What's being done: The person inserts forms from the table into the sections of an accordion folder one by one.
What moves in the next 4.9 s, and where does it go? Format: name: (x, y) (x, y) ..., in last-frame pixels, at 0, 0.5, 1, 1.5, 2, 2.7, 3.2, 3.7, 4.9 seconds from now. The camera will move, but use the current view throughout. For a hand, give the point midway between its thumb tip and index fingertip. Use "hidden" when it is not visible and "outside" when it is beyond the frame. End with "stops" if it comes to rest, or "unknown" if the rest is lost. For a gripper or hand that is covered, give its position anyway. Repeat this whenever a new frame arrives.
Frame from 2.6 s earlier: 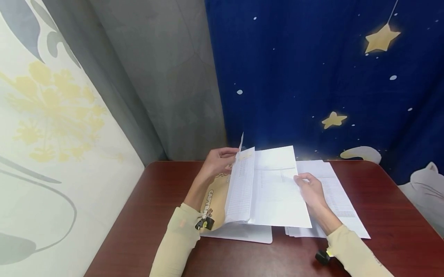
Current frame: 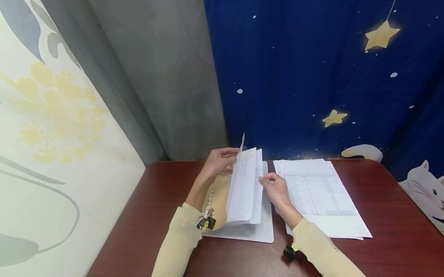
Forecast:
right hand: (257, 179) (254, 180) (253, 181) (256, 178) (271, 179) (286, 186) (297, 190) (312, 189) (343, 196)

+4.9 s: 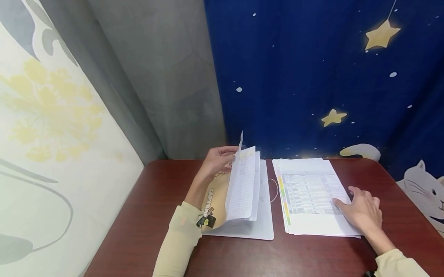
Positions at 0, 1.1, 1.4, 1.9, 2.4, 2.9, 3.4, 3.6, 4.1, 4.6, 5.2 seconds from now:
creased white form with gray table: (316, 193) (317, 194) (318, 193) (319, 191) (319, 186) (310, 184) (298, 185) (295, 185) (291, 184) (283, 184) (272, 186)
right hand: (341, 196) (342, 198) (345, 196) (349, 191) (349, 187) (337, 187) (323, 186) (319, 186) (312, 185) (302, 185) (290, 186)

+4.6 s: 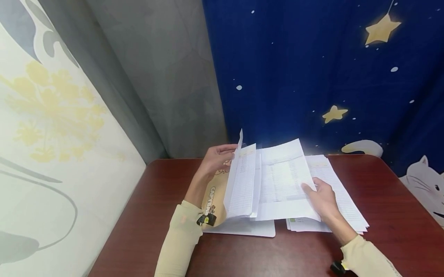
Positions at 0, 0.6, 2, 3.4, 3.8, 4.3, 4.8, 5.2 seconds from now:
creased white form with gray table: (284, 181) (273, 183) (267, 187) (262, 193) (260, 194) (262, 198) stops
right hand: (303, 182) (292, 184) (266, 188) (254, 190) (253, 193) (259, 190) (268, 191) (286, 193)

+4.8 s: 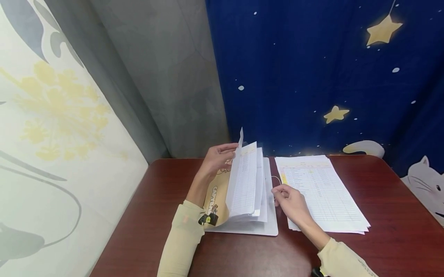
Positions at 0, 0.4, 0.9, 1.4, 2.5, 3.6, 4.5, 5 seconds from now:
form with yellow and green edge stripe: (320, 192) (320, 192) (320, 192) (320, 192) (319, 192) (322, 192) (321, 187) (311, 188)
right hand: (269, 191) (287, 193) (317, 191) (338, 195) (346, 205) (347, 204) (348, 198) (336, 196)

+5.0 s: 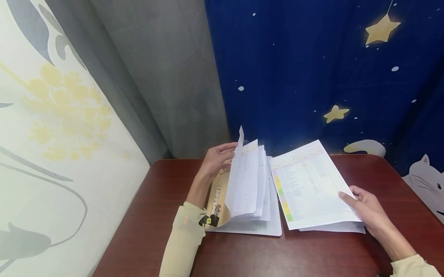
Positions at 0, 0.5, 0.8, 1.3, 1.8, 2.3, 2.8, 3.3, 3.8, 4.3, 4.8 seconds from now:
form with yellow and green edge stripe: (312, 187) (311, 187) (313, 190) (316, 191) (316, 194) (322, 200) (325, 204) (317, 197) (307, 189) (298, 183) (288, 183)
right hand: (337, 195) (335, 194) (335, 197) (340, 196) (341, 198) (348, 201) (352, 201) (340, 197) (328, 192) (321, 188) (309, 188)

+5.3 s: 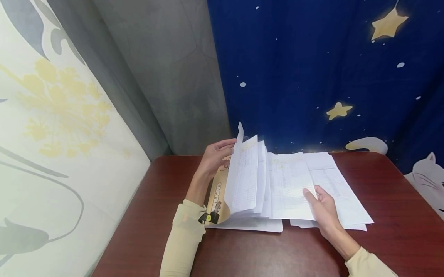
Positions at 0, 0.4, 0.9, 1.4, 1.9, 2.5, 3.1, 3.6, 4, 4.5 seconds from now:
form with yellow and green edge stripe: (282, 185) (280, 187) (276, 186) (276, 187) (274, 187) (271, 190) stops
right hand: (302, 188) (300, 192) (290, 189) (279, 192) (270, 196) (263, 197) (264, 200) (268, 198) (285, 199) (314, 196)

